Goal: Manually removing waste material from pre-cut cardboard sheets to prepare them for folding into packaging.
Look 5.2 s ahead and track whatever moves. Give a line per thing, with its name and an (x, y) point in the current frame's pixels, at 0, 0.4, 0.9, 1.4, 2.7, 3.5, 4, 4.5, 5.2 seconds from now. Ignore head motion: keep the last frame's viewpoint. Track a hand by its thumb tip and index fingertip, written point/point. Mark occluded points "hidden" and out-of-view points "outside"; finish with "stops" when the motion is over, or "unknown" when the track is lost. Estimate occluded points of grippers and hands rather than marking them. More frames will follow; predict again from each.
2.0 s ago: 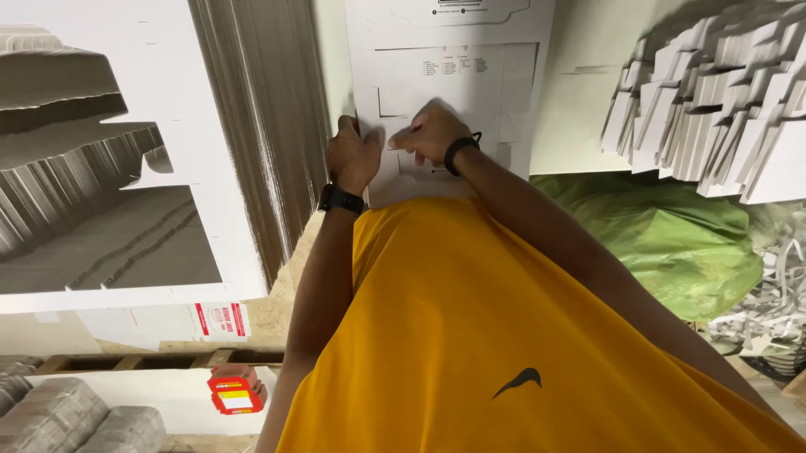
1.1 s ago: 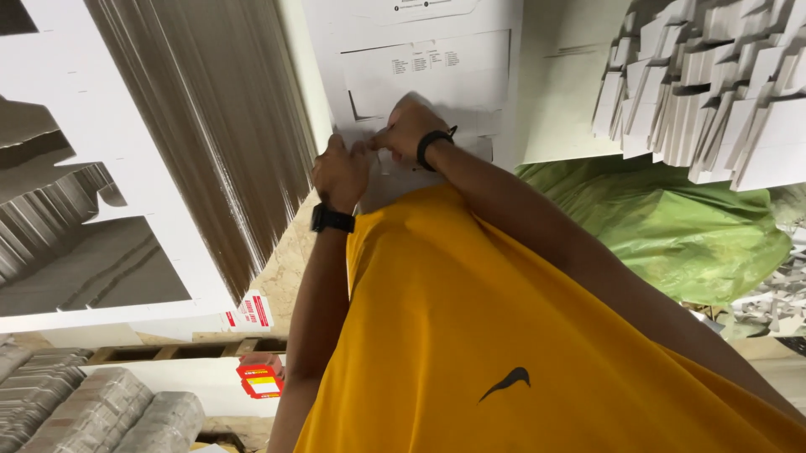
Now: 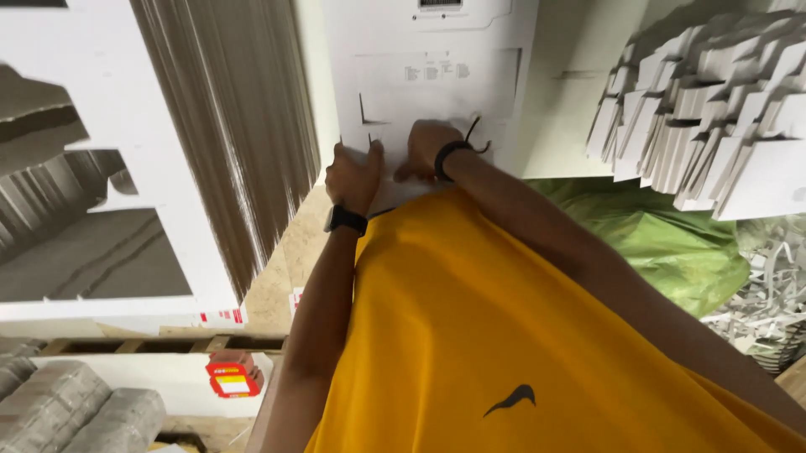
stack of white die-cut cardboard sheets: (431, 82) (428, 78) (429, 73) (429, 69) (423, 80) (429, 75) (428, 75) (425, 62) (425, 62)
left hand: (381, 146)/(351, 153) (383, 145)/(357, 151) (386, 150)/(361, 141) (380, 157)/(351, 143) (371, 142)/(354, 134) (382, 143)/(370, 128) (380, 141)/(341, 135) (381, 142)/(352, 129) (377, 143)/(339, 128)
right hand: (395, 176)/(418, 178) (395, 172)/(415, 177) (402, 163)/(413, 176) (401, 164)/(412, 172) (381, 119)/(393, 148) (386, 127)/(397, 142) (380, 140)/(401, 148) (388, 136)/(402, 148) (387, 142)/(402, 149)

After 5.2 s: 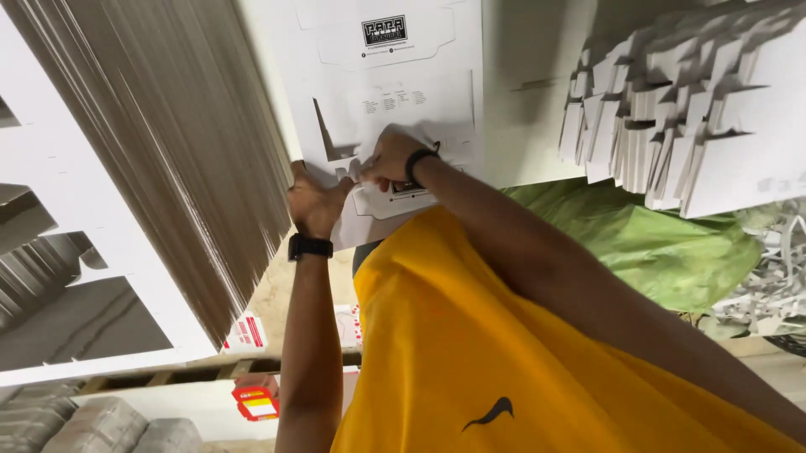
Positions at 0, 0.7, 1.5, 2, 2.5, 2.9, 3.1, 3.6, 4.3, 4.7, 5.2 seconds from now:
stack of white die-cut cardboard sheets: (384, 98) (384, 117) (386, 108) (385, 102) (386, 95) (386, 96) (384, 99) (393, 102) (394, 106) stops
left hand: (350, 178)/(313, 167) (361, 196)/(336, 176) (352, 185)/(298, 145) (473, 119)/(399, 67) (474, 116)/(395, 67) (474, 118)/(400, 68) (449, 117)/(398, 64) (479, 162)/(422, 92) (480, 165)/(422, 90) (476, 164)/(423, 92) (479, 162)/(429, 93)
right hand: (357, 177)/(372, 182) (477, 152)/(491, 157) (478, 142)/(477, 155) (480, 143)/(498, 163) (479, 142)/(499, 163) (476, 132)/(489, 132) (460, 141)/(470, 140) (479, 151)/(486, 144) (480, 158)/(488, 155) (469, 161)/(491, 171) (461, 159)/(470, 179)

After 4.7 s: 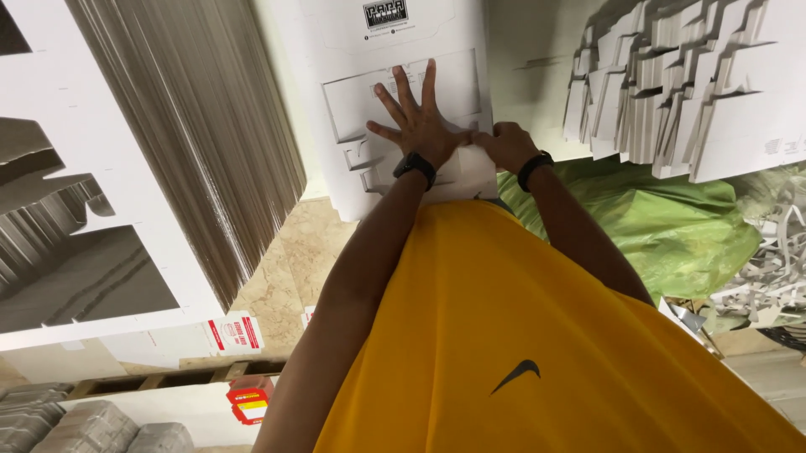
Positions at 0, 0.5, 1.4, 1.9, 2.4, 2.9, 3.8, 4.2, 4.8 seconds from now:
stack of white die-cut cardboard sheets: (397, 82) (396, 82) (397, 85) (398, 88) (392, 90) (392, 85) (388, 87) (386, 86) (382, 67)
left hand: (481, 141)/(428, 65) (484, 138)/(434, 66) (472, 165)/(446, 75) (472, 144)/(421, 64) (459, 129)/(425, 65) (466, 130)/(424, 64) (432, 121)/(423, 71) (419, 178)/(413, 150) (419, 100)/(400, 90)
right hand: (474, 135)/(497, 145) (467, 131)/(475, 155) (473, 147)/(476, 161) (459, 119)/(485, 137) (462, 121)/(487, 139) (467, 123)/(488, 134) (471, 133)/(475, 132) (502, 80)/(482, 101) (418, 116)/(429, 65)

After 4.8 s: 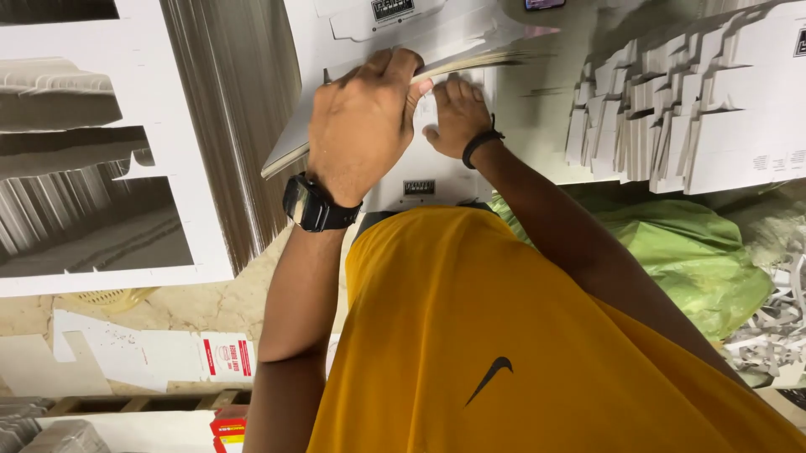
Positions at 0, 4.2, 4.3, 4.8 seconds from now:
stack of white die-cut cardboard sheets: (390, 50) (450, 62) (431, 64) (413, 81)
left hand: (420, 82)/(405, 72) outside outside (338, 155)/(325, 140)
right hand: (426, 131)/(438, 86) (551, 82)/(551, 43) (518, 76)/(519, 65) (481, 108)/(486, 107)

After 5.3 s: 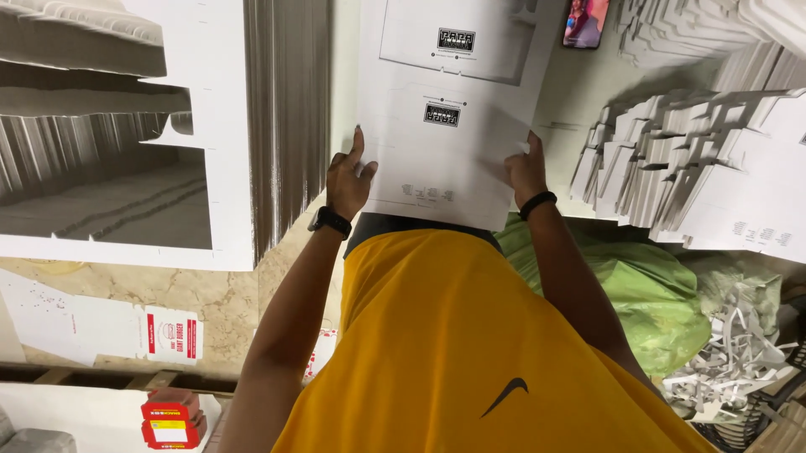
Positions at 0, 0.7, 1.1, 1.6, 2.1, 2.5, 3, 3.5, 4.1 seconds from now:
stack of white die-cut cardboard sheets: (447, 98) (446, 104) (447, 107) (443, 108) (441, 100) (438, 119) (441, 128) (439, 133) (425, 135)
left hand: (375, 165)/(359, 130) (370, 166)/(357, 132) (372, 155)/(361, 142) (377, 159)/(360, 152) (382, 188)/(371, 190) (360, 187)/(371, 185) (380, 205)/(401, 205) (361, 208)/(379, 207) (377, 207)/(340, 175)
right hand: (507, 153)/(522, 129) (511, 140)/(523, 127) (513, 143)/(530, 128) (373, 179)/(394, 195) (371, 175)/(389, 189) (396, 185)/(420, 198) (418, 199)/(437, 202) (448, 172)/(459, 181) (481, 212)/(483, 218)

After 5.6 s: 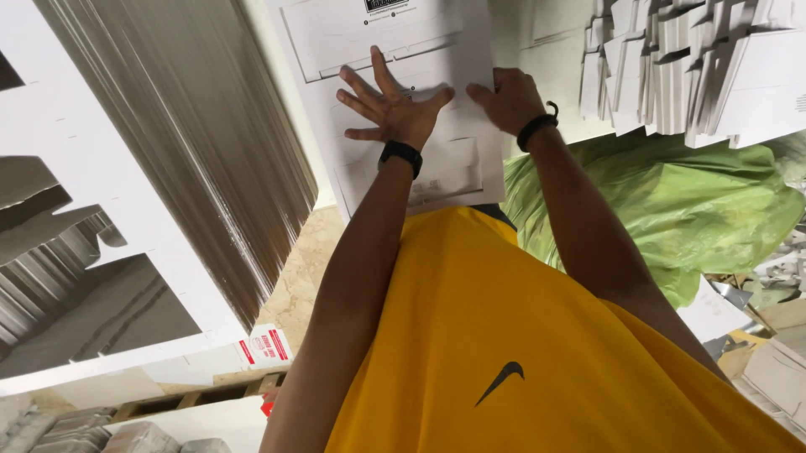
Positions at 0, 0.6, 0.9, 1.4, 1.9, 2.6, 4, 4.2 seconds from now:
left hand: (455, 93)/(368, 55) (455, 93)/(371, 56) (471, 121)/(390, 53) (467, 113)/(387, 53) (457, 115)/(382, 49) (466, 118)/(392, 52) (458, 93)/(376, 57) (409, 104)/(341, 70)
right hand: (468, 88)/(474, 98) (481, 109)/(486, 109) (483, 112)/(492, 118) (467, 126)/(477, 124) (454, 135)/(472, 145) (477, 98)/(473, 120) (460, 79)/(456, 93) (447, 81)/(447, 106)

